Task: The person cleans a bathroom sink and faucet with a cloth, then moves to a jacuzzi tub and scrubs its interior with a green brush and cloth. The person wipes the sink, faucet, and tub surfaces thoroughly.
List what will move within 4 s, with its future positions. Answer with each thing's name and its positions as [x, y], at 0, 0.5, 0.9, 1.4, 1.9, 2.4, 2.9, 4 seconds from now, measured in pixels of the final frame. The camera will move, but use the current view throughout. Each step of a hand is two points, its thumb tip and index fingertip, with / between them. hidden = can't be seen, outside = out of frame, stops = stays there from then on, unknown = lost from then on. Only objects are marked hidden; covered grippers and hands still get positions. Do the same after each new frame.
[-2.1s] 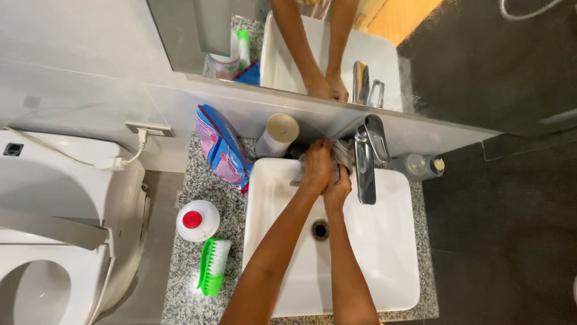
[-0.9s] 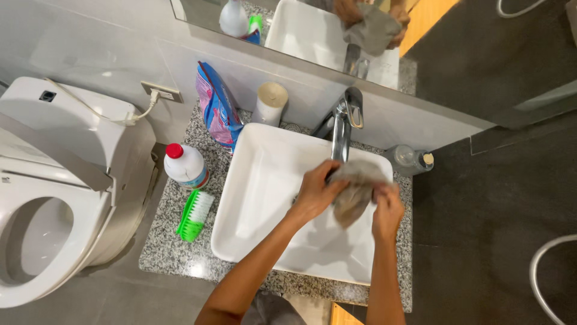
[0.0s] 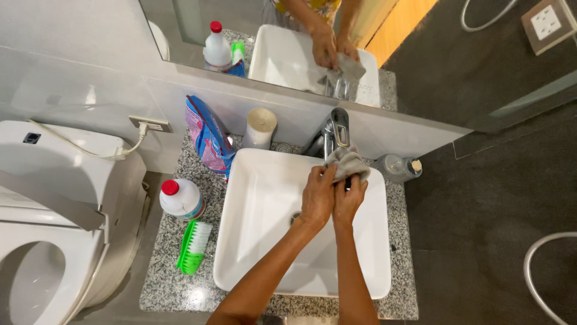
gray cleaning cloth: [347, 165] [349, 163] [333, 160] [337, 194] [340, 168] [402, 233] [401, 279] [294, 301]
left hand: [333, 180]/[335, 163] [335, 186]/[336, 174] [327, 148]/[330, 135] [318, 208]/[322, 192] [331, 179]/[326, 176] [391, 236]/[391, 233] [387, 289]/[383, 279] [210, 249]/[187, 233]
right hand: [341, 175]/[350, 168] [344, 178]/[349, 166] [338, 145]/[347, 137] [333, 206]/[342, 200] [338, 174]/[342, 169] [410, 242]/[420, 234] [412, 288]/[418, 284] [296, 310]/[296, 301]

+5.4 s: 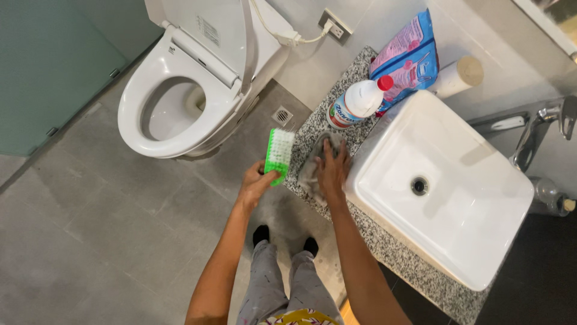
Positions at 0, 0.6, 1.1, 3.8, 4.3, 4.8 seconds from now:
gray cleaning cloth: [317, 164] [330, 208] [382, 250] hidden [95, 106] outside
green scrub brush: [279, 155] [342, 154] [346, 156] hidden hidden hidden
white bleach bottle with red cap: [359, 102] [359, 102] [359, 102] [92, 214] outside outside
blue and pink detergent pouch: [406, 61] [406, 61] [406, 61] [286, 57] [59, 111] outside
left hand: [277, 172]/[273, 163] [339, 169]/[325, 150] [330, 148]/[326, 140] [96, 204]/[79, 208] outside outside
right hand: [316, 159]/[322, 141] [334, 222]/[326, 210] [381, 259]/[379, 255] [281, 10]/[291, 19] [34, 67]/[56, 73] outside

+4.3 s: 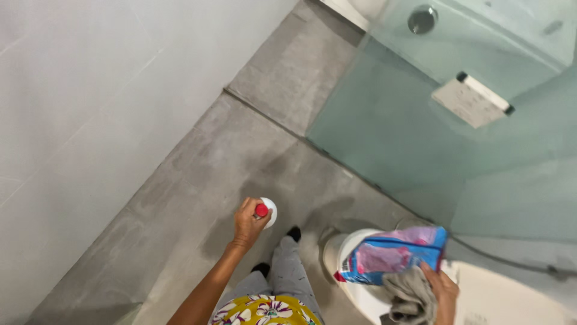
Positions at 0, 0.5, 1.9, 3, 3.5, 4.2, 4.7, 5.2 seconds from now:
gray cleaning cloth: [408, 294] [332, 143] [339, 46] [387, 49] [392, 71] [387, 109] [388, 108] [387, 102]
white bleach bottle with red cap: [264, 213] [235, 140] outside outside [402, 43] [393, 95] [395, 107] [395, 107]
blue and pink detergent pouch: [392, 255] [312, 116] [351, 33] [401, 51] [403, 79] [397, 119] [399, 123] [395, 119]
left hand: [271, 211]/[262, 206] [236, 132]/[225, 130] outside outside [404, 38]/[411, 35] [396, 93]/[403, 90] [398, 106]/[406, 102] [395, 103]/[408, 99]
right hand: [431, 256]/[426, 262] [332, 107]/[330, 113] [362, 31]/[358, 37] [409, 50]/[405, 52] [407, 76]/[405, 76] [401, 116]/[398, 114] [403, 115]/[401, 114] [404, 107]/[397, 109]

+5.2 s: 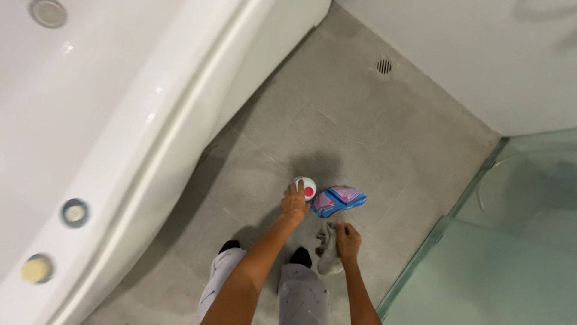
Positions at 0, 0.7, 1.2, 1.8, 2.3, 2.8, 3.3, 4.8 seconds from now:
gray cleaning cloth: [328, 248] [261, 147] [127, 58] [210, 24] outside outside outside outside
left hand: [310, 205]/[302, 175] [204, 151]/[216, 144] outside [225, 85]/[204, 50] outside [255, 24]/outside outside [196, 91]/[170, 69]
right hand: [338, 213]/[336, 220] [302, 137]/[285, 132] outside [191, 15]/outside outside outside outside outside

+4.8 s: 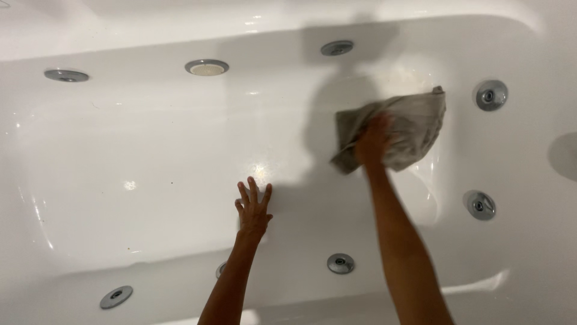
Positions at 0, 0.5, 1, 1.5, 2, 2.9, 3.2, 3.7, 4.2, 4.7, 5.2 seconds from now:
gray cleaning cloth: [395, 129] [328, 114] [374, 103] [427, 107] [408, 197] [402, 104] [296, 105] [404, 93] [390, 94] [334, 116] [419, 114]
left hand: [276, 214]/[273, 175] [274, 212]/[273, 174] [274, 211]/[275, 174] [274, 211]/[276, 173] [274, 210]/[275, 175] [270, 210]/[274, 176] [273, 210]/[275, 176] [277, 209]/[276, 176] [274, 209]/[277, 175] [275, 206]/[278, 176] [259, 207]/[276, 178]
right hand: [358, 120]/[380, 102] [323, 122]/[328, 94] [306, 112]/[321, 84] [408, 112]/[416, 89] [390, 178]/[401, 175] [375, 96]/[391, 67] [278, 112]/[260, 94] [390, 99]/[402, 72] [396, 93]/[394, 66] [310, 124]/[301, 97] [408, 129]/[422, 98]

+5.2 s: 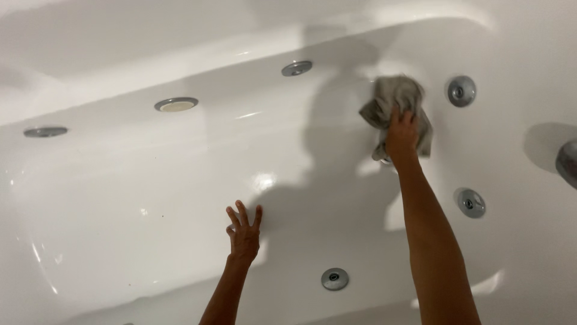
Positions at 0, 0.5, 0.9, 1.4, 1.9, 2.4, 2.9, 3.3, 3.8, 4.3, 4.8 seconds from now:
gray cleaning cloth: [397, 113] [342, 123] [348, 100] [320, 192] [314, 208] [271, 182] [164, 192] [153, 284] [179, 224] [73, 246] [166, 280]
left hand: [249, 228]/[261, 196] [259, 226]/[262, 197] [254, 226]/[262, 196] [266, 231]/[263, 198] [269, 236]/[257, 214] [140, 261]/[132, 249] [112, 284]/[105, 275] [85, 300]/[83, 288] outside outside outside/[20, 324]
right hand: [389, 129]/[398, 96] [313, 135]/[308, 115] [344, 103]/[334, 83] [318, 205]/[303, 191] [328, 214]/[321, 196] [259, 211]/[271, 173] [165, 206]/[147, 189] [164, 296]/[145, 288] [196, 234]/[171, 222] [94, 252]/[56, 250] [176, 283]/[162, 279]

